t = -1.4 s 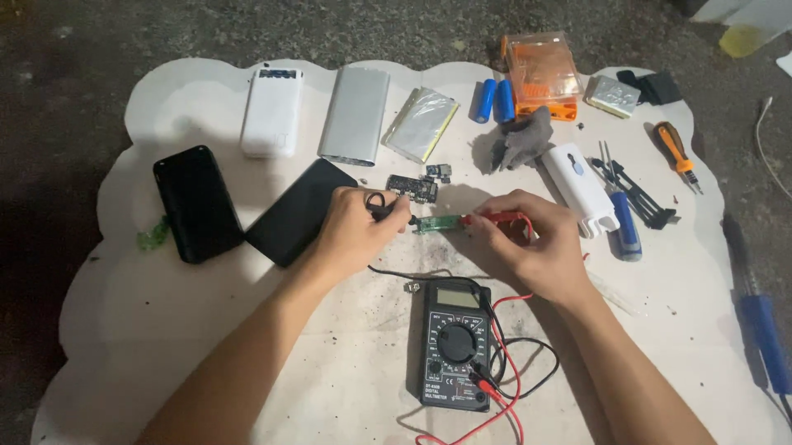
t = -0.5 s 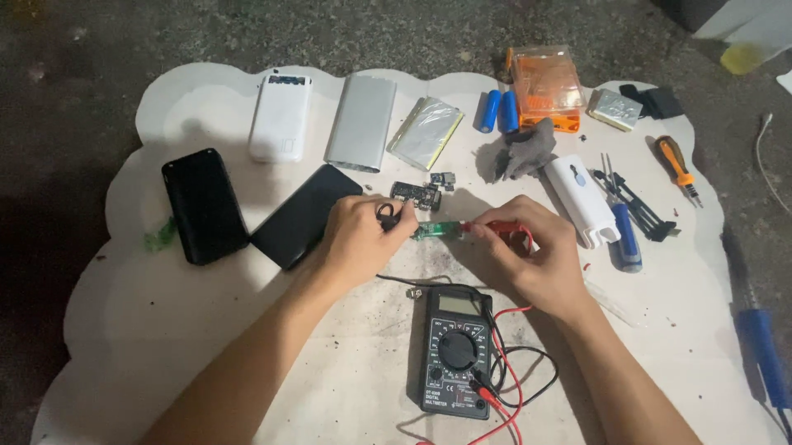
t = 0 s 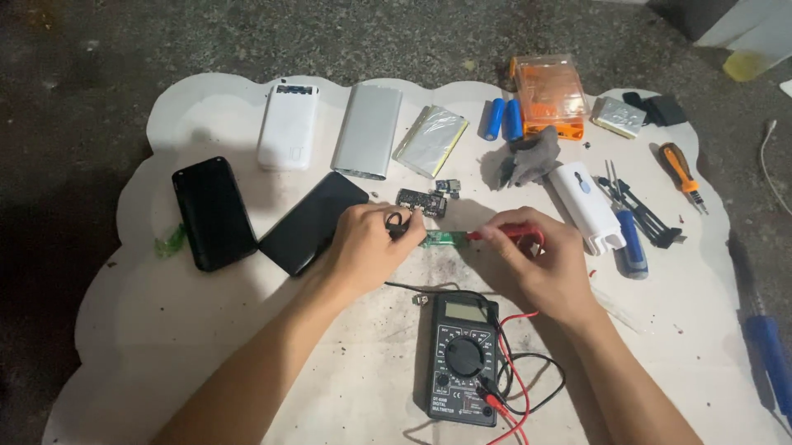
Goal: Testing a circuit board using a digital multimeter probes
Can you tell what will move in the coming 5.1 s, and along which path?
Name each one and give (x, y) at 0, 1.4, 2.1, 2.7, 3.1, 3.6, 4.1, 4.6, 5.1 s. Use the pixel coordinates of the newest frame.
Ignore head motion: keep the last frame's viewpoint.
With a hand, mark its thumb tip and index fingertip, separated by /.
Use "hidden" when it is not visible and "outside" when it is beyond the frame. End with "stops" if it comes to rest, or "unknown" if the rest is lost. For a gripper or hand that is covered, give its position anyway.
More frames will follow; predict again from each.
small green circuit board: (445, 239) (449, 240) (448, 241) (450, 241) (452, 241) (455, 242) (452, 247) stops
black multimeter probe: (401, 229) (406, 234) (406, 231) (408, 231) stops
red multimeter probe: (497, 232) (494, 236) (494, 241) (500, 250) (485, 266) (487, 264) (492, 253) (483, 237) (484, 236)
left hand: (422, 211)/(394, 245) (428, 211)/(398, 244) (430, 213)/(397, 244) (431, 215)/(402, 245) (434, 219)/(402, 248) (437, 221)/(408, 249) stops
right hand: (483, 231)/(487, 226) (487, 226)/(486, 233) (479, 236)/(482, 240) (471, 243)/(476, 245) (458, 261)/(458, 253) (461, 258)/(463, 254) (464, 250)/(468, 243) (481, 227)/(477, 235) (479, 231)/(474, 235)

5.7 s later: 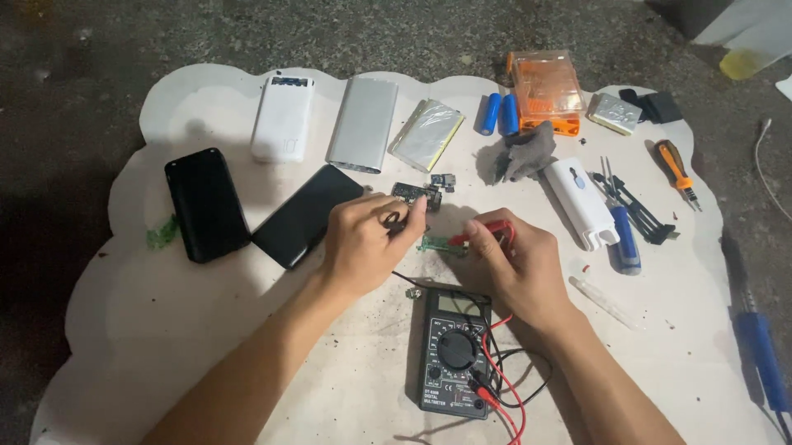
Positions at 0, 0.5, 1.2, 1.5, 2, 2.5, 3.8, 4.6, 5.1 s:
small green circuit board: (442, 245) (443, 246) (441, 244) (441, 246) (445, 249) (448, 255) (462, 229) (445, 232) (445, 227)
black multimeter probe: (397, 225) (401, 223) (399, 222) (399, 223) (402, 224) (402, 222) (406, 214) stops
red multimeter probe: (479, 232) (495, 225) (492, 228) (491, 228) (493, 229) (494, 230) (502, 221) (496, 219) (499, 214)
left hand: (430, 202)/(401, 242) (420, 207)/(395, 238) (417, 207)/(396, 238) (418, 207)/(401, 240) (416, 202)/(403, 241) (417, 186)/(410, 233) (403, 177)/(419, 208) (426, 195)/(421, 212) (425, 201)/(426, 199)
right hand: (469, 229)/(468, 234) (499, 205)/(495, 221) (493, 214)/(491, 226) (491, 213)/(489, 228) (497, 202)/(492, 223) (498, 198)/(490, 222) (513, 201)/(500, 211) (510, 206)/(499, 205) (511, 202)/(501, 202)

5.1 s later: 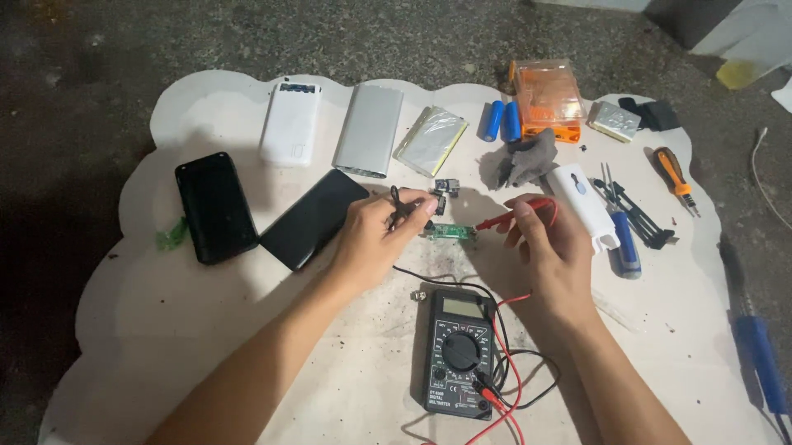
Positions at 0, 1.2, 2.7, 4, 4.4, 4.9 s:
left hand: (431, 206)/(432, 204) (436, 212)/(430, 219) (428, 207)/(421, 233) (422, 204)/(428, 215) (429, 210)/(430, 215) (426, 206)/(417, 171)
right hand: (516, 207)/(506, 207) (509, 213)/(500, 217) (509, 211)/(505, 215) (526, 213)/(514, 205) (532, 206)/(511, 214) (525, 211)/(506, 218)

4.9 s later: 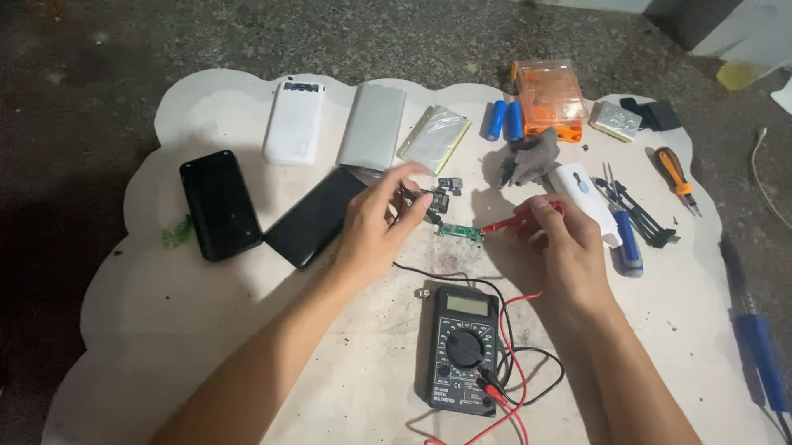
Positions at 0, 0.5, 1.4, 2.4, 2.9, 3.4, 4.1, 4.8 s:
small green circuit board: (460, 231) (460, 235) (459, 231) (460, 231) (461, 224) (467, 207) (469, 250) (468, 249)
black multimeter probe: (420, 206) (420, 219) (415, 221) (416, 219) (416, 218) (420, 214) (418, 219) (437, 248)
left hand: (428, 201)/(419, 167) (441, 217)/(442, 212) (429, 210)/(425, 236) (433, 213)/(429, 234) (438, 212)/(433, 227) (439, 213)/(446, 204) (431, 209)/(433, 227) (452, 240)/(447, 258)
right hand: (527, 207)/(507, 215) (530, 206)/(515, 213) (525, 209)/(510, 216) (527, 209)/(512, 212) (531, 199)/(527, 227) (543, 199)/(534, 233) (531, 215)/(526, 213) (518, 219)/(513, 216)

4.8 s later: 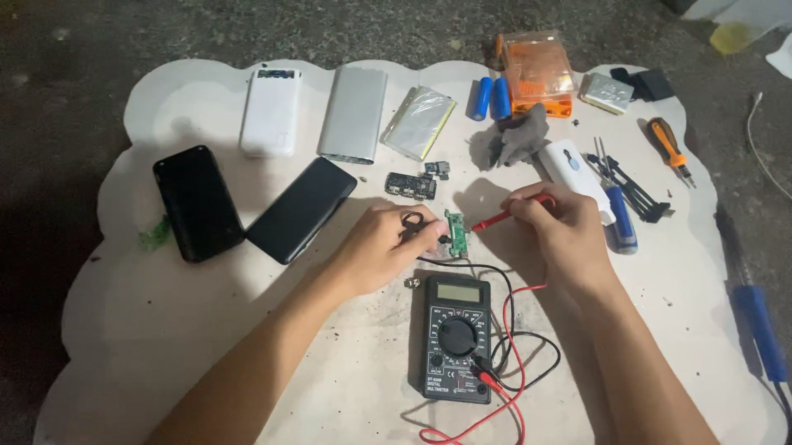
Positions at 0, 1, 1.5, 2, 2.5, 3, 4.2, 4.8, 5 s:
small green circuit board: (457, 235) (457, 234) (457, 233) (457, 235) (454, 218) (461, 215) (464, 231) stops
black multimeter probe: (424, 235) (421, 226) (421, 226) (422, 222) (420, 221) (419, 220) (429, 238) (419, 226) (419, 225)
red multimeter probe: (500, 218) (501, 209) (501, 208) (492, 208) (488, 198) (500, 197) (514, 208) (513, 217) (510, 218)
left hand: (439, 226)/(436, 245) (438, 220)/(432, 237) (438, 217)/(439, 227) (436, 216)/(437, 224) (437, 215)/(441, 222) (434, 213)/(434, 223) (451, 228)/(452, 235) (434, 216)/(432, 230) (436, 217)/(433, 230)
right hand: (508, 200)/(503, 198) (506, 200)/(501, 195) (510, 197)/(503, 195) (498, 200)/(492, 199) (505, 187)/(490, 194) (513, 186)/(501, 191) (529, 175)/(520, 203) (523, 180)/(514, 206) (520, 183)/(511, 206)

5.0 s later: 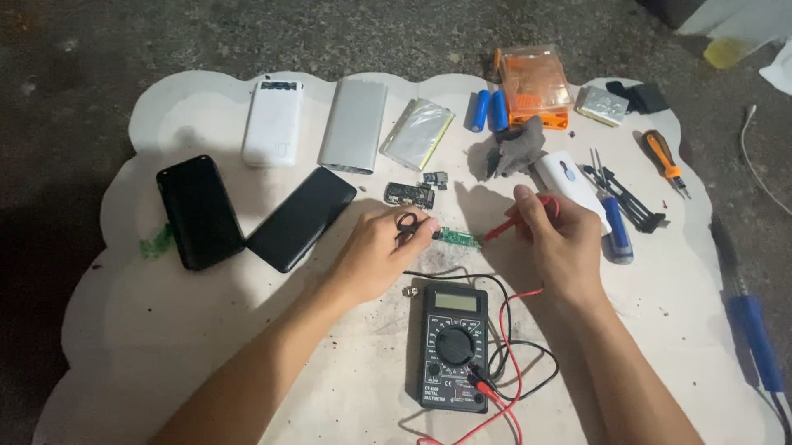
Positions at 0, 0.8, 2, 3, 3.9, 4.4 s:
small green circuit board: (458, 237) (464, 243) (447, 217) (452, 228) stops
black multimeter probe: (417, 231) (410, 218) (405, 210) (411, 218) (411, 218) (407, 213)
red multimeter probe: (507, 225) (507, 221) (497, 210) (501, 226) stops
left hand: (434, 224)/(431, 237) (407, 188)/(426, 215) (425, 201)/(415, 207) (431, 211)/(421, 215) stops
right hand: (516, 191)/(508, 214) (519, 184)/(502, 210) (501, 204)/(501, 201) (492, 227)/(488, 216) (496, 215)/(493, 218) (487, 220)/(496, 226)

